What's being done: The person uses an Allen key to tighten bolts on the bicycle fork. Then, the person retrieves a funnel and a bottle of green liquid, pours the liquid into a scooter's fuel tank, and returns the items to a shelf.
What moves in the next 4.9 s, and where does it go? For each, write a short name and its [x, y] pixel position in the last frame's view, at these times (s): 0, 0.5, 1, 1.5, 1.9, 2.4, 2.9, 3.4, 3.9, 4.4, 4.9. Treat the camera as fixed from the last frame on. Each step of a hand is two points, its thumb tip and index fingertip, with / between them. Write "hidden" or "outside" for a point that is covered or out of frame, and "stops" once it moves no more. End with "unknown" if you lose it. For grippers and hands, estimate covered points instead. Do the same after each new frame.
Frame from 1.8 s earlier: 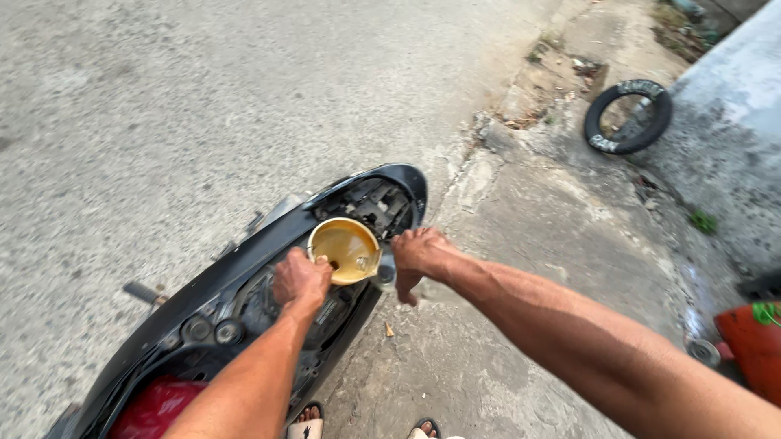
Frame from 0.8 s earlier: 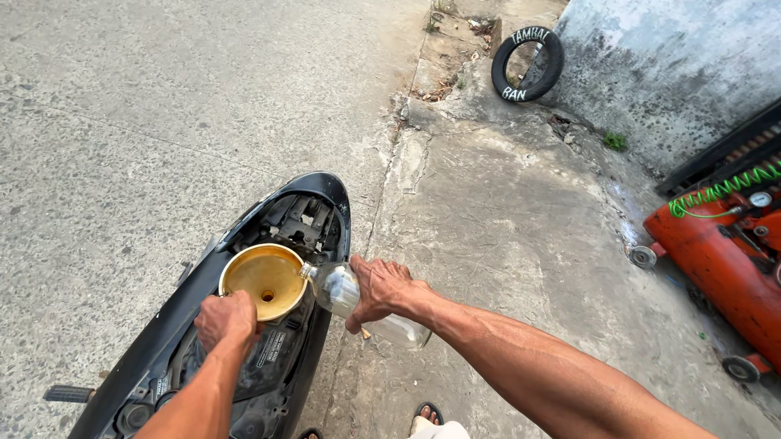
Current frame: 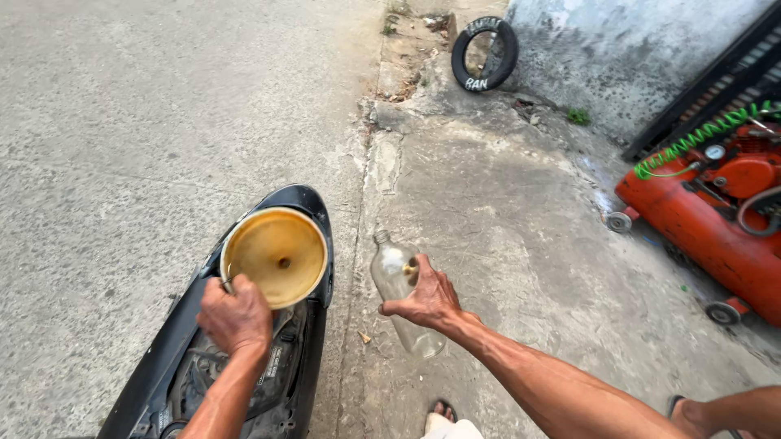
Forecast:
yellowed plastic funnel: [275, 257] [408, 238] [568, 314] [648, 342] [660, 343] [661, 349] [667, 355] [668, 368] [699, 402] [718, 433] outside
clear glass bottle: [404, 293] [472, 290] [632, 358] [690, 386] [702, 392] [695, 404] [698, 409] [696, 427] outside outside outside
small yellowish bottle stopper: [409, 268] [484, 270] [697, 354] outside [780, 414] [774, 438] [744, 419] outside outside outside outside
left hand: [236, 280]/[241, 291] [408, 271]/[410, 269] [569, 353]/[588, 358] [652, 384]/[671, 392] [654, 385]/[664, 390] [641, 382]/[654, 393] [648, 384]/[656, 397] [644, 396]/[659, 413] [670, 424]/outside outside outside
right hand: [386, 312]/[410, 264] [443, 297]/[490, 263] [640, 369]/[683, 339] outside outside outside outside outside outside outside outside

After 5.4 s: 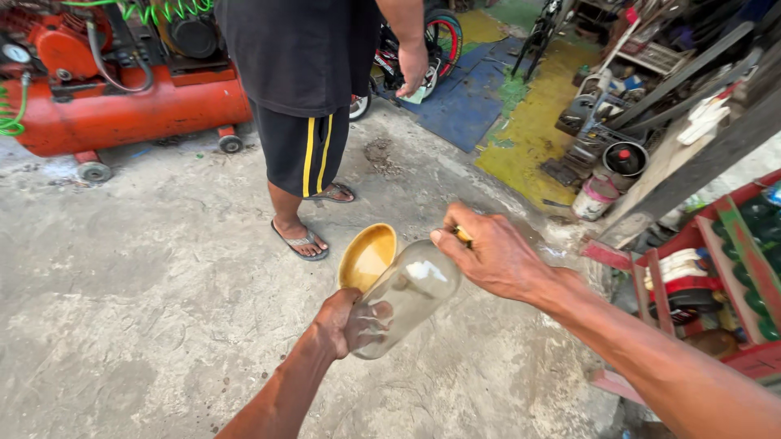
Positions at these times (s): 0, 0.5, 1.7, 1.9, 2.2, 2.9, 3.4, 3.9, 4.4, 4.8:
yellowed plastic funnel: [367, 259] [425, 239] [648, 190] [714, 179] [763, 178] outside outside outside outside outside
clear glass bottle: [404, 294] [464, 276] outside outside outside outside outside outside stops
small yellowish bottle stopper: [463, 234] [555, 211] outside outside outside hidden hidden hidden outside outside
left hand: [359, 293]/[375, 297] [412, 272]/[426, 276] [612, 217]/[627, 228] [667, 202]/[673, 211] [710, 192]/[709, 199] [767, 172]/[756, 164] outside/[780, 138] outside outside outside
right hand: [434, 239]/[451, 239] [517, 228]/[525, 226] outside outside outside outside outside outside outside outside

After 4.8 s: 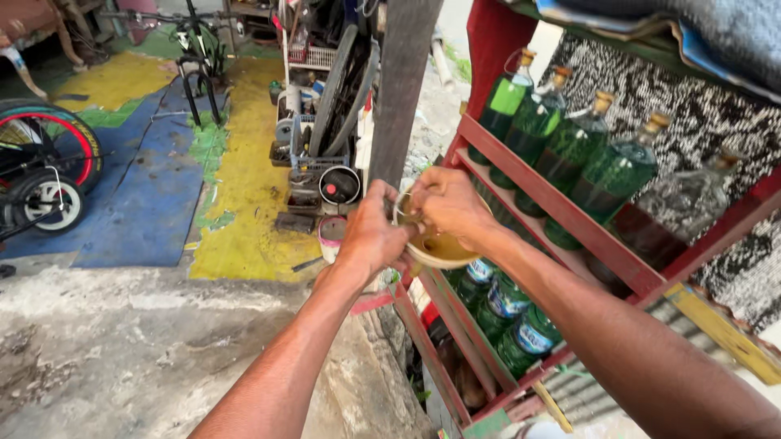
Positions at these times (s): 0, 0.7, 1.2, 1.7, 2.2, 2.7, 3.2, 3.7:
yellowed plastic funnel: [442, 232] [363, 128] [383, 51] [411, 10] outside outside outside hidden
left hand: [416, 227]/[394, 200] [372, 97]/[374, 94] [381, 33]/[383, 24] outside outside outside [311, 83]/[311, 94] [91, 185]/[97, 200]
right hand: [417, 199]/[413, 198] [394, 66]/[386, 54] outside outside outside outside [322, 15]/[322, 9] outside

